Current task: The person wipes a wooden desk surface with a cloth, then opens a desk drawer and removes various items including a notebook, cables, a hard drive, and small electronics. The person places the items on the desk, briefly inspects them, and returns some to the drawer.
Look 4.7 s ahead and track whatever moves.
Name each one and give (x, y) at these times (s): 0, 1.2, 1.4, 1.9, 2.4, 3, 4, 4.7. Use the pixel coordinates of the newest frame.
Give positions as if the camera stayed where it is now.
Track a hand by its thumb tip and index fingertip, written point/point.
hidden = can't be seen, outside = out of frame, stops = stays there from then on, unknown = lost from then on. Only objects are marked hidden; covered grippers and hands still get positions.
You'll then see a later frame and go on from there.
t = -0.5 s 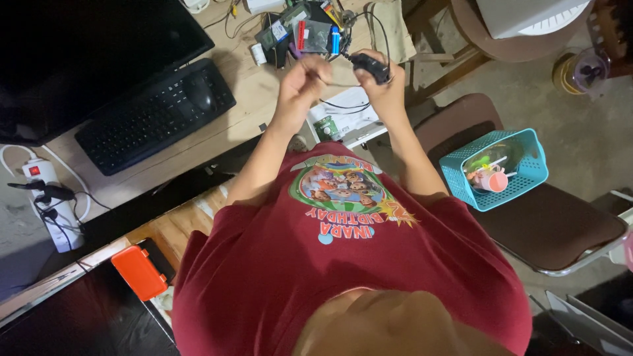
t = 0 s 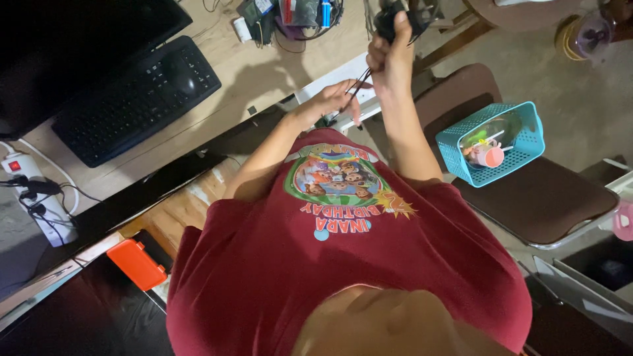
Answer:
black power adapter with cable: (394, 23) (344, 108) (336, 105) (312, 113) (316, 110) (321, 102) stops
left hand: (344, 97)/(363, 85) (331, 111)/(334, 104) (321, 107)/(320, 106) (310, 118)/(299, 105) (313, 135)/(312, 103) (319, 121)/(319, 103) (315, 55)/(306, 13) (324, 101)/(316, 76)
right hand: (405, 18)/(382, 33) (349, 121)/(347, 104) (338, 112)/(335, 96) (318, 120)/(308, 101) (321, 124)/(312, 103) (341, 110)/(340, 86) (335, 46)/(346, 2) (351, 88)/(346, 64)

